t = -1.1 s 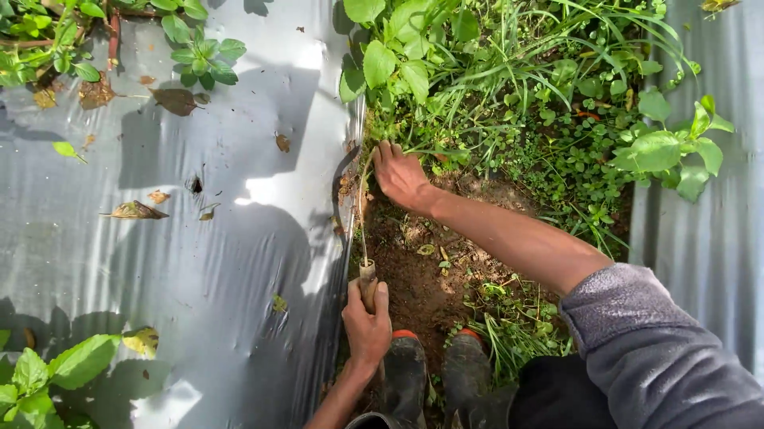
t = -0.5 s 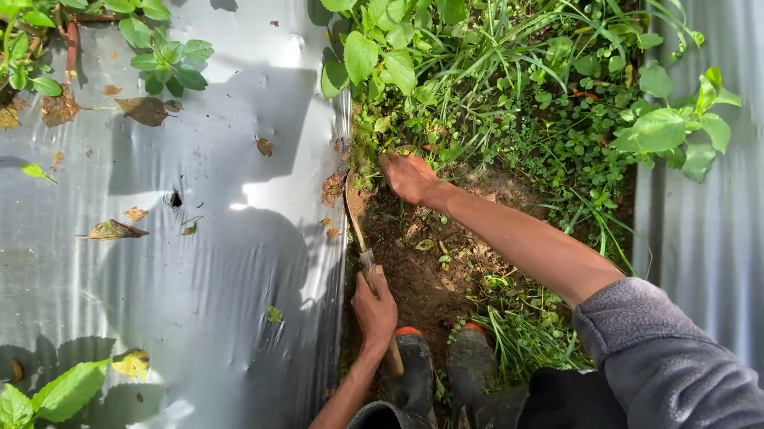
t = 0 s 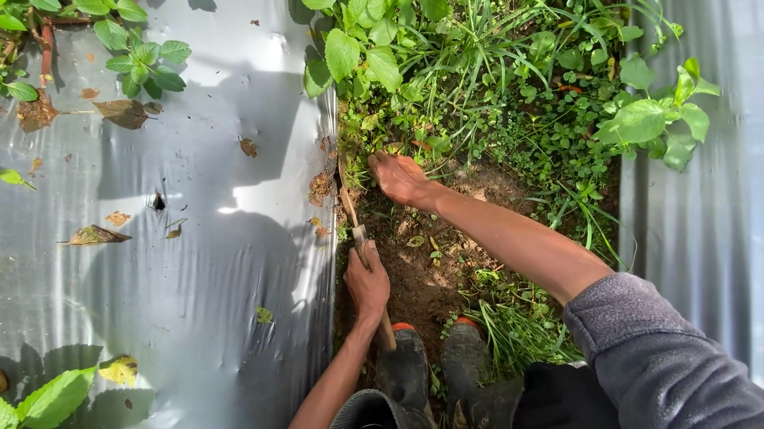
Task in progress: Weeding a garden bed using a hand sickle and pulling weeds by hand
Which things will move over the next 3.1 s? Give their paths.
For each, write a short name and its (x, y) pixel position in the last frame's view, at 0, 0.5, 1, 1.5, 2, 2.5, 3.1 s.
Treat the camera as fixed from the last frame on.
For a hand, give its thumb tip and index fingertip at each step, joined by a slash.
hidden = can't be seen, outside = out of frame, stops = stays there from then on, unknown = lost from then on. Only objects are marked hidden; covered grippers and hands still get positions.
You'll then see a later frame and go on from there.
hand sickle with wooden handle: (359, 236) (355, 239) (364, 275) (369, 259) (355, 213) (367, 192) (423, 223)
left hand: (367, 245)/(354, 246) (364, 254)/(348, 255) (371, 282)/(356, 280) (377, 270)/(372, 273) (369, 222)/(370, 239) (380, 200)/(374, 216) (283, 271)/(272, 241)
right hand: (382, 165)/(377, 171) (427, 185)/(418, 179) (430, 185)/(412, 177) (430, 185)/(412, 173) (419, 174)/(411, 166) (422, 190)/(419, 169) (549, 221)/(527, 226)

